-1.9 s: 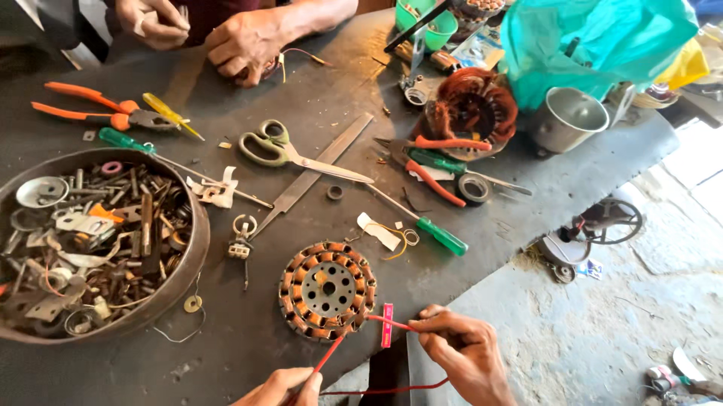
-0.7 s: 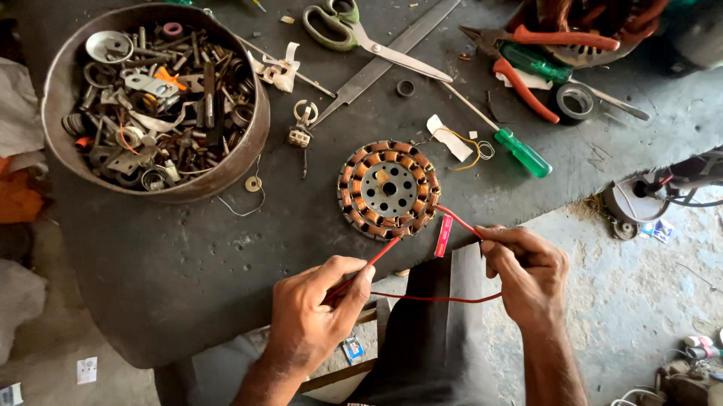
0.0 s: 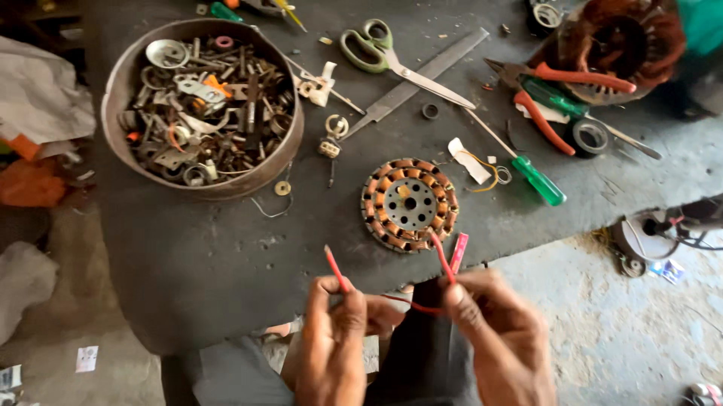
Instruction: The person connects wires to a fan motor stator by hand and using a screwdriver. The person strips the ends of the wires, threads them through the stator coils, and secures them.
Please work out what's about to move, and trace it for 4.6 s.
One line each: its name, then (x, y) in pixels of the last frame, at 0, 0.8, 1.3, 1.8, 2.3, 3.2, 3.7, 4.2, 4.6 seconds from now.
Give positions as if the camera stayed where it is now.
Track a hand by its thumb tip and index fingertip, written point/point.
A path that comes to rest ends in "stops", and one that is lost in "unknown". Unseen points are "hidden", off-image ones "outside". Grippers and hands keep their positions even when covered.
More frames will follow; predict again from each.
red wire: (412, 304) (323, 267) (332, 265) (332, 263) (322, 218) (343, 215) stops
yellow screwdriver: (289, 12) (289, 12) (289, 12) outside (545, 221) (508, 193) stops
left hand: (360, 296)/(364, 298) (314, 285)/(324, 283) (329, 280)/(334, 279) (321, 280)/(327, 280) (385, 233)/(346, 243) (414, 258)/(351, 195) stops
right hand: (451, 293)/(445, 281) (536, 244)/(536, 231) (317, 4)/outside (340, 15)/(340, 20) (489, 211)/(489, 202) (466, 213)/(482, 180) (466, 214)/(479, 186) stops

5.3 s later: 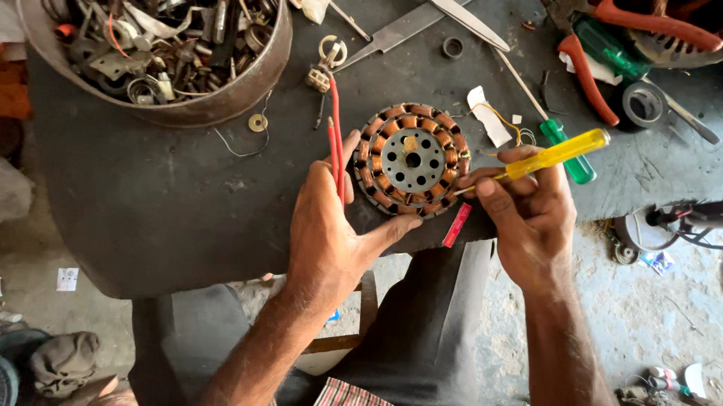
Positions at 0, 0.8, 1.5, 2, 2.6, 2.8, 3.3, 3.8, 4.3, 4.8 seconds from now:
red wire: (338, 164) (304, 174) (417, 310) (468, 267) (466, 258) (461, 260) (462, 261) (476, 261) (476, 260) (439, 284)
yellow screwdriver: (537, 162) (566, 70) stops
left hand: (414, 226)/(352, 141) (311, 203)/(337, 213) (368, 263)/(376, 252) (395, 252)/(386, 242) (382, 239)/(375, 234) (381, 241)/(373, 236) (390, 244)/(381, 239) (426, 242)/(411, 243) (428, 239)/(409, 253) (334, 264)/(360, 260)
right hand: (488, 182)/(506, 151) (576, 116)/(616, 68) (504, 277)/(506, 243) (570, 207)/(565, 210) (552, 215)/(556, 237) (547, 215)/(551, 235) (545, 214)/(551, 233) (546, 214)/(555, 228) (543, 214)/(550, 232) (516, 254)/(496, 248)

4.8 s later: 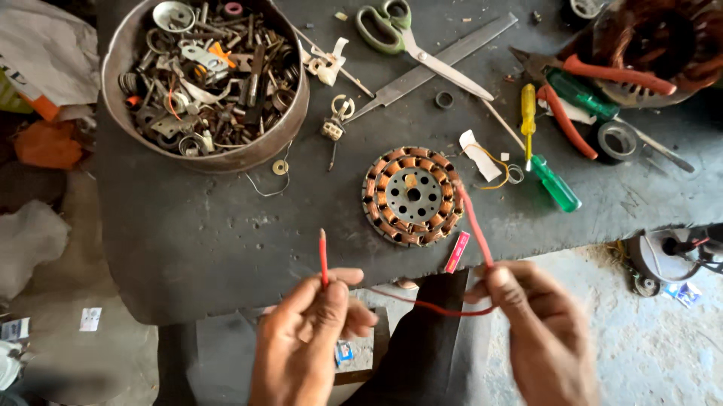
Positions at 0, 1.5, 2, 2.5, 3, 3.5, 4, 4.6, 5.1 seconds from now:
red wire: (429, 307) (362, 214) (287, 231) (248, 258) (314, 256) (343, 213) (329, 216) (353, 224) (353, 220)
yellow screwdriver: (528, 120) (563, 219) (425, 274) (349, 303) (387, 294) (515, 255) (532, 170) (508, 221) (500, 217)
left hand: (335, 289)/(359, 287) (357, 243)/(362, 246) (344, 248)/(349, 238) (322, 266)/(341, 267) (384, 283)/(400, 272) (388, 222)/(369, 194) (384, 245)/(365, 217) (400, 248)/(360, 208) (401, 248)/(363, 208)
right hand: (498, 278)/(482, 274) (549, 215)/(550, 209) (452, 278)/(440, 257) (383, 296)/(386, 279) (433, 288)/(409, 292) (552, 262)/(534, 261) (563, 185)/(541, 184) (530, 229)/(523, 212) (480, 223)/(503, 214)

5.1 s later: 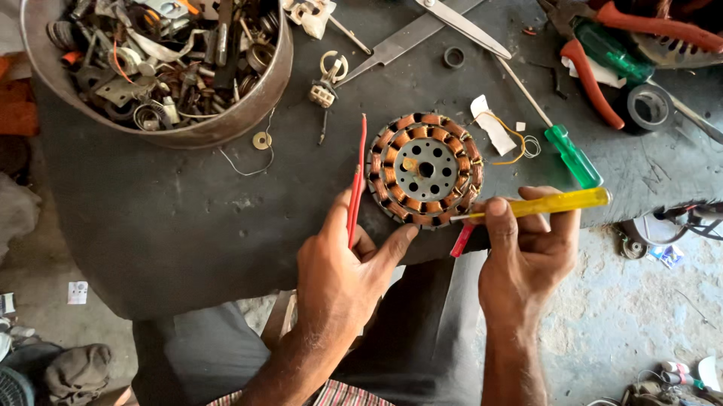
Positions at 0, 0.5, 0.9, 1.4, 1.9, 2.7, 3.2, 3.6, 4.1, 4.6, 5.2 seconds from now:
red wire: (356, 201) (360, 205) (358, 202) (355, 202) (358, 199) (373, 204) (454, 273) (485, 286) (499, 256) (491, 257) (496, 261)
yellow screwdriver: (540, 205) (537, 206) (534, 205) (534, 204) (540, 202) (587, 65) stops
left hand: (412, 234)/(367, 187) (413, 233)/(372, 198) (413, 231)/(372, 200) (413, 230)/(372, 198) (416, 228)/(373, 198) (383, 266)/(385, 236) (457, 312)/(458, 319) (409, 263)/(396, 249) (425, 249)/(418, 228) (424, 247)/(417, 233) (430, 254)/(426, 238)
right hand: (501, 204)/(528, 192) (498, 202)/(528, 194) (494, 198)/(526, 192) (494, 199)/(526, 190) (491, 198)/(523, 189) (543, 208)/(536, 190) (457, 286)/(442, 278) (596, 202)/(602, 184) (578, 196)/(573, 198) (560, 196)/(558, 192) (562, 196)/(560, 192)

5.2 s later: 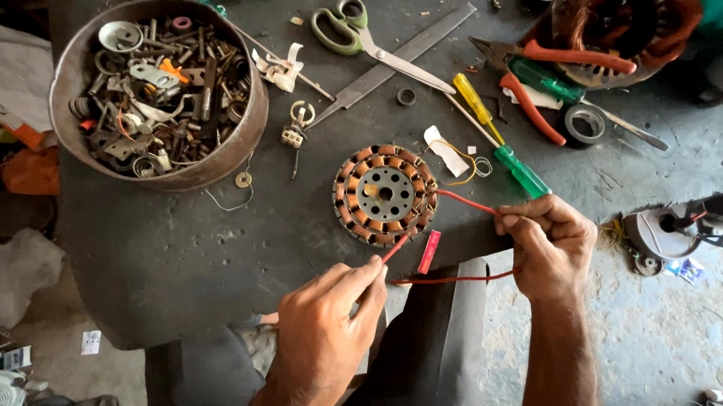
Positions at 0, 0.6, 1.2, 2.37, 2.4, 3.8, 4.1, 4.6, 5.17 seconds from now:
red wire: (450, 280) (449, 282) (454, 280) (455, 278) (454, 279) (430, 297) (426, 288) stops
left hand: (381, 275)/(377, 260) (381, 273)/(377, 259) (381, 275)/(379, 260) (399, 263)/(294, 190) (407, 270)/(288, 185) (333, 278)/(337, 248) (326, 279)/(327, 254) stops
right hand: (511, 218)/(508, 214) (517, 227)/(510, 220) (517, 225)/(509, 218) (541, 207)/(537, 206) (543, 206)/(539, 205) (498, 219)/(497, 212) stops

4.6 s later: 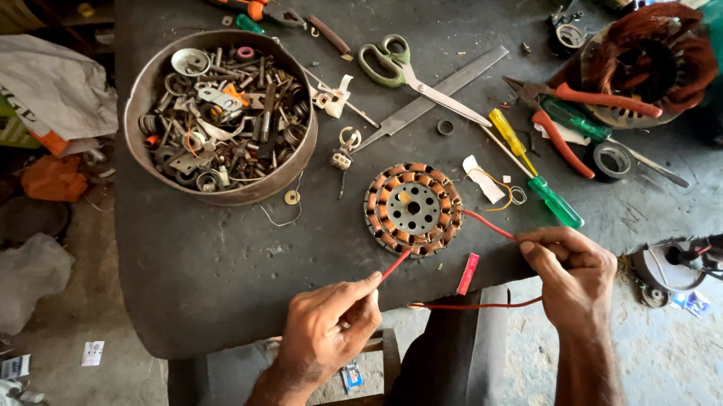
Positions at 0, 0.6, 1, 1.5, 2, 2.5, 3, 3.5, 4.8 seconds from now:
red wire: (463, 307) (468, 309) (467, 314) (476, 314) (472, 311) stops
left hand: (375, 298)/(376, 275) (378, 297)/(377, 275) (382, 302)/(383, 282) (404, 294)/(407, 274) (405, 297)/(408, 275) (406, 299)/(409, 275) (405, 297)/(408, 275) stops

